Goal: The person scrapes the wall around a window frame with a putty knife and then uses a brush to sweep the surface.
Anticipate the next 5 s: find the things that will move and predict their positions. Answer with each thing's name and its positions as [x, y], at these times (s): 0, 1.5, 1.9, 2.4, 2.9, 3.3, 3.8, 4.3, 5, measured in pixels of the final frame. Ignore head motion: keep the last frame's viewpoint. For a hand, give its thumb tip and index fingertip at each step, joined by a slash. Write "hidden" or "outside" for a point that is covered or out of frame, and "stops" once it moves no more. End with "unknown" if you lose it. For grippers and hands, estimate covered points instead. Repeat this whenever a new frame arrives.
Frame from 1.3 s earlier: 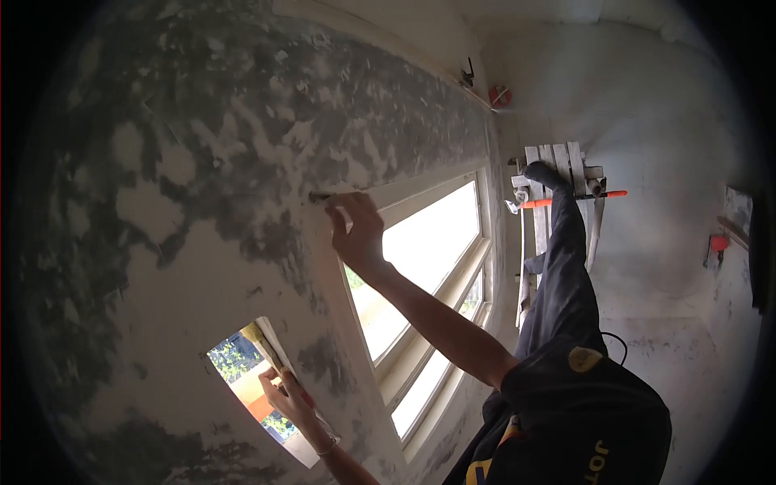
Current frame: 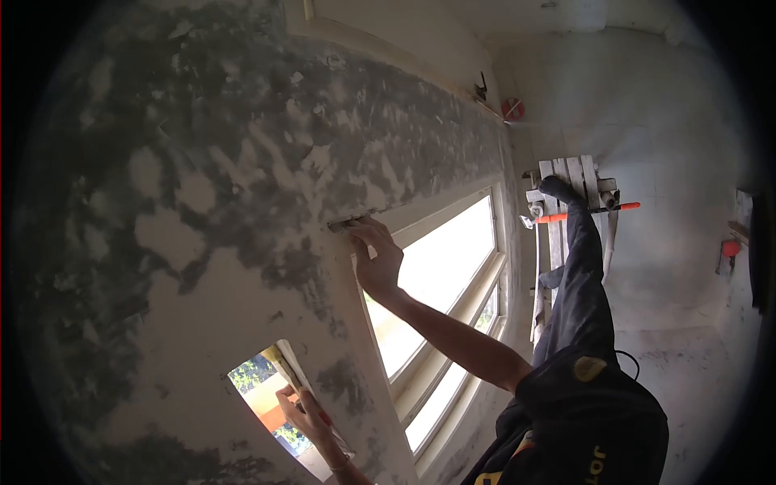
folded piece of sandpaper: [347, 224] [350, 241] [350, 271] [341, 251] [348, 318] [358, 333] [357, 327] [335, 269] [373, 382]
right hand: [360, 234]/[358, 226] [360, 250]/[352, 246] [358, 290]/[348, 286] [345, 279]/[338, 264] [357, 335]/[349, 331] [366, 346]/[355, 328] [362, 337]/[359, 332] [344, 284]/[338, 267] [378, 387]/[376, 388]

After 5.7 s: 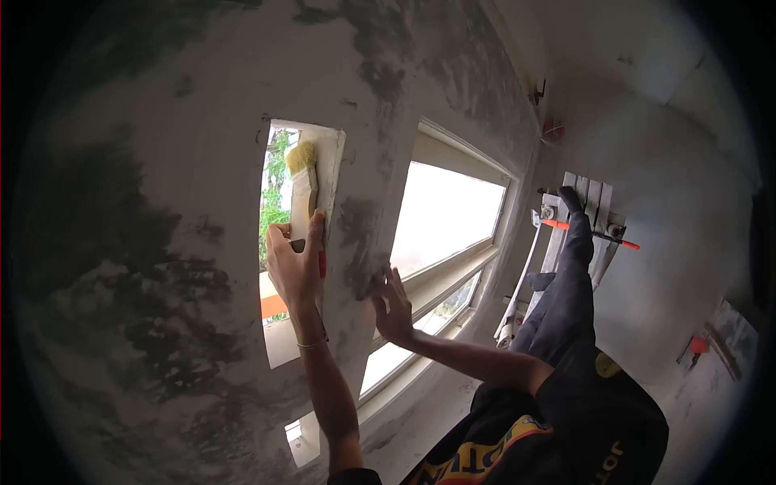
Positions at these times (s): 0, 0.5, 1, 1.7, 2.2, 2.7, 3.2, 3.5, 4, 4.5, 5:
folded piece of sandpaper: [375, 278] [373, 288] [393, 249] [391, 222] [371, 319] [365, 332] [357, 321] [355, 317] [353, 348] [371, 291] [369, 307]
left hand: [320, 213]/[294, 235] [320, 214]/[296, 236] [319, 216]/[288, 226] [337, 403]/[335, 401] [296, 420]/[304, 425] [297, 401]/[296, 396] stops
right hand: [378, 289]/[377, 289] [375, 297]/[374, 292] [393, 264]/[391, 263] [388, 238]/[391, 222] [378, 330]/[376, 329] [369, 339]/[367, 340] [359, 337]/[357, 334] [353, 332]/[355, 317] [362, 353]/[360, 351] [369, 306]/[370, 307] [372, 318]/[370, 315]

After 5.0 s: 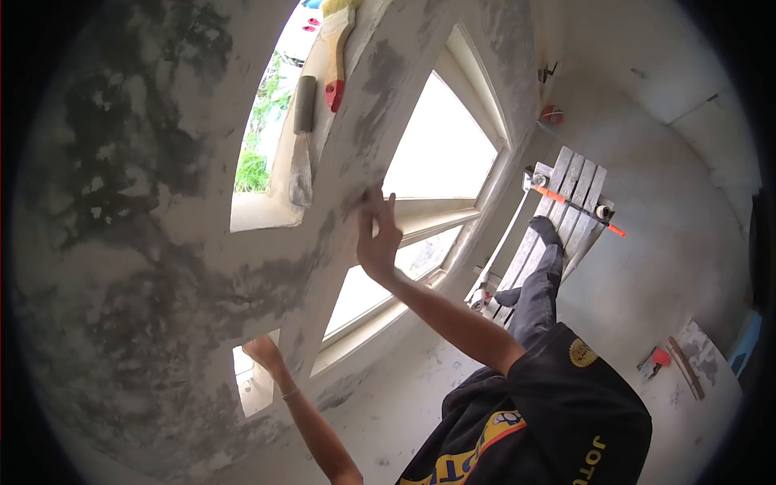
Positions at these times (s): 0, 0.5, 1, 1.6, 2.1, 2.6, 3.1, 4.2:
folded piece of sandpaper: [366, 194] [385, 153] [423, 55] [355, 209] [357, 226] [364, 197] [351, 236] [411, 111]
right hand: [368, 208]/[365, 205] [386, 163]/[382, 164] [419, 73]/[416, 76] [367, 220]/[365, 213] [362, 240]/[362, 237] [363, 223]/[361, 223] [356, 249]/[353, 244] [410, 124]/[409, 116]

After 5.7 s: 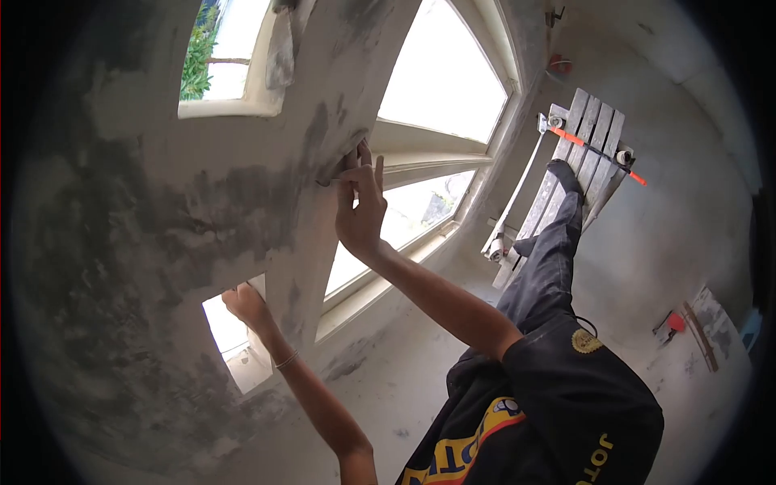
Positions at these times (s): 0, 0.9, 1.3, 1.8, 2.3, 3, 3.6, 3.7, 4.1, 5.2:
folded piece of sandpaper: [343, 159] [344, 194] [360, 141] [349, 179] [339, 203] [341, 191] [335, 230] [347, 255] [405, 210] [394, 203]
left hand: [238, 275]/[240, 273] [238, 271]/[237, 268] [235, 271]/[242, 277] [236, 272]/[238, 270] [238, 273]/[238, 270] [240, 275]/[241, 274] [239, 280]/[240, 271] [237, 280]/[237, 269] [239, 283]/[237, 272] [239, 293]/[236, 291]
right hand: [343, 185]/[344, 184] [354, 206]/[353, 206] [356, 165]/[356, 165] [360, 189]/[362, 172] [348, 211]/[347, 208] [354, 199]/[354, 189] [348, 239]/[348, 240] [360, 257]/[359, 258] [402, 184]/[393, 179] [369, 167]/[369, 167]

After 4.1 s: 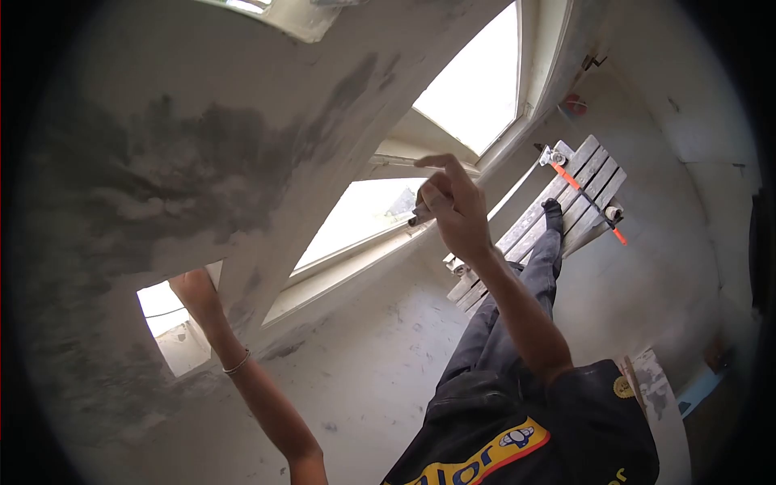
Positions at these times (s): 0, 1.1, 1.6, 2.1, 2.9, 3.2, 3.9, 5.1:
folded piece of sandpaper: [421, 215] [414, 203] [439, 192] [442, 165] [361, 171] [374, 147] [354, 172] [377, 149]
left hand: [190, 252]/[189, 236] [188, 261]/[184, 257] [184, 257]/[185, 254] [182, 254]/[190, 255] [192, 257]/[194, 250] [190, 246]/[190, 230] [182, 244]/[183, 229] [194, 269]/[197, 254]
right hand: [426, 183]/[418, 173] [396, 151]/[397, 150] [430, 162]/[428, 170] [449, 155]/[449, 145] [345, 204]/[348, 175] [359, 171]/[361, 158] [343, 190]/[344, 194] [356, 180]/[354, 179]

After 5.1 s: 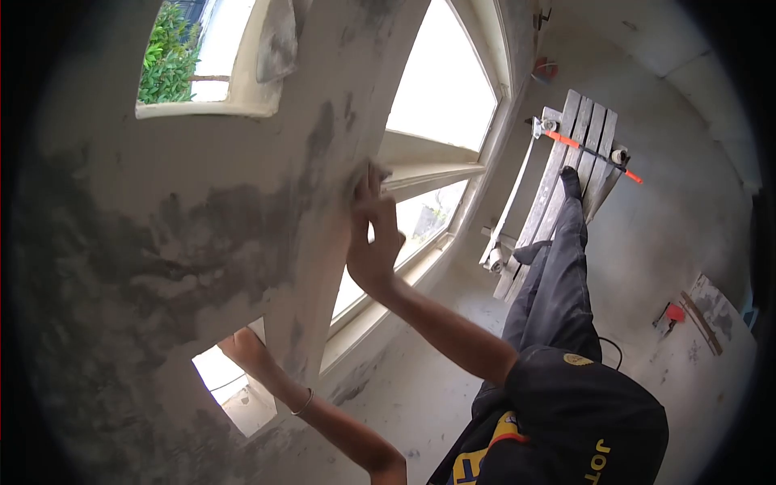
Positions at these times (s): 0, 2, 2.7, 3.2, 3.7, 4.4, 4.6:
folded piece of sandpaper: [369, 179] [346, 247] [333, 260] [346, 170] [309, 268] [347, 200] [316, 297]
right hand: [360, 212]/[358, 213] [350, 255]/[352, 255] [333, 268]/[334, 273] [338, 222]/[338, 223] [317, 282]/[314, 288] [344, 245]/[343, 247] [330, 302]/[323, 307]

